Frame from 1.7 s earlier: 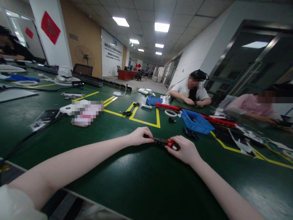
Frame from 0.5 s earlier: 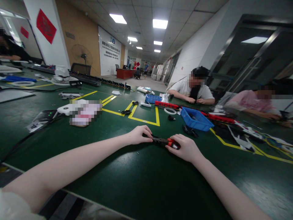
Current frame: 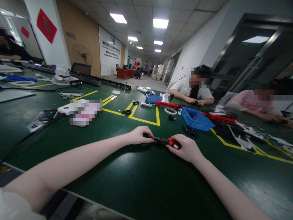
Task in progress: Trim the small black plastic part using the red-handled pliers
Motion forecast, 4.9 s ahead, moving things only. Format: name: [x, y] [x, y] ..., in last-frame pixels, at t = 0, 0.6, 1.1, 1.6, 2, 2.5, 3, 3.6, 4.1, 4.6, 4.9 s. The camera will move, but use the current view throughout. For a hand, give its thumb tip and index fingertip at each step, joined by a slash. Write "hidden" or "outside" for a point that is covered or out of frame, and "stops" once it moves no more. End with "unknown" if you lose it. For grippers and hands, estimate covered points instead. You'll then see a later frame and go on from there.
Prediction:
red-handled pliers: [169, 142] [170, 142] [169, 141] [170, 142] [171, 143] [171, 142] [172, 141] [170, 137] [176, 139] stops
left hand: [153, 141]/[153, 139] [154, 138]/[153, 139] [154, 140]/[153, 140] [152, 146]/[153, 142] [152, 146]/[152, 140] [154, 145]/[154, 138] [153, 143]/[155, 140] [153, 144]/[153, 143] [152, 147]/[149, 145] [154, 148]/[150, 146] [153, 145]/[151, 147]
right hand: [169, 145]/[170, 141] [168, 145]/[169, 140] [168, 145]/[169, 141] [169, 146]/[169, 142] [170, 148]/[171, 143] [171, 148]/[171, 141] [172, 147]/[172, 140] [171, 143]/[171, 136] [158, 149]/[156, 143] stops

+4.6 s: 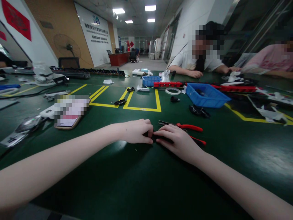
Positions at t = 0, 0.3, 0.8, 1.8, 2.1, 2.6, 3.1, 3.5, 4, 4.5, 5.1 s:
red-handled pliers: [180, 126] [180, 126] [180, 126] [180, 126] [180, 126] [180, 126] [180, 126] [180, 126] [179, 128] [173, 126] [171, 125]
small black plastic part: [153, 136] [154, 137] [155, 137] [149, 134] [151, 136] [152, 138] [152, 136] [157, 136] [153, 132] [151, 129] [151, 128]
left hand: [154, 142]/[150, 139] [152, 139]/[151, 140] [152, 140]/[152, 141] [152, 145]/[153, 130] [152, 144]/[158, 131] [152, 144]/[157, 140] [153, 144]/[158, 141] [152, 142]/[158, 139] [148, 135]/[149, 133] [147, 130]/[147, 130] [146, 130]/[149, 127]
right hand: [159, 139]/[153, 136] [159, 140]/[154, 136] [159, 140]/[154, 137] [161, 137]/[158, 138] [163, 137]/[158, 137] [162, 138]/[158, 139] [160, 139]/[156, 140] [166, 133]/[161, 125] [182, 137]/[184, 125] [174, 130]/[179, 124] [175, 131]/[175, 119]

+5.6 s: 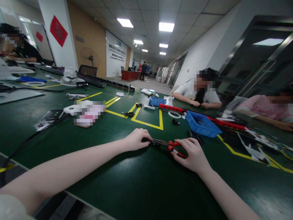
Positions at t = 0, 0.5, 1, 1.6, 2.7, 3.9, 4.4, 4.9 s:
right hand: [173, 151]/[174, 141] [173, 153]/[173, 144] [173, 152]/[174, 141] [173, 153]/[174, 143] [174, 154]/[174, 145] [175, 156]/[175, 147] [173, 157]/[173, 148] [173, 156]/[173, 145]

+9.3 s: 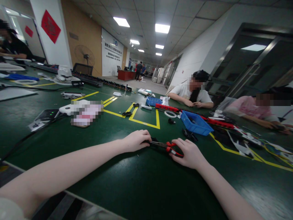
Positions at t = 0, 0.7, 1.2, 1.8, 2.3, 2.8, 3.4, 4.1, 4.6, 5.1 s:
red-handled pliers: [168, 147] [169, 146] [169, 146] [168, 146] [167, 146] [167, 147] [167, 146] [171, 141] [169, 141] [170, 143]
right hand: [171, 153]/[171, 144] [172, 152]/[172, 143] [173, 152]/[172, 142] [172, 152]/[172, 143] [171, 152]/[171, 143] [171, 152]/[171, 143] [171, 151]/[171, 141] [174, 146]/[175, 135] [170, 145]/[172, 136] [170, 148]/[170, 138]

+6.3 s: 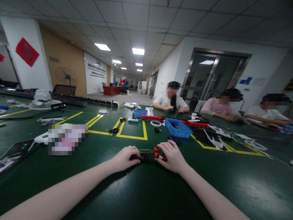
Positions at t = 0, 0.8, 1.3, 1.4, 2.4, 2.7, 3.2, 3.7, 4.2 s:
left hand: [140, 162]/[140, 159] [139, 158]/[141, 157] [140, 157]/[140, 158] [139, 157]/[140, 157] [139, 156]/[140, 156] [139, 157]/[140, 156] stops

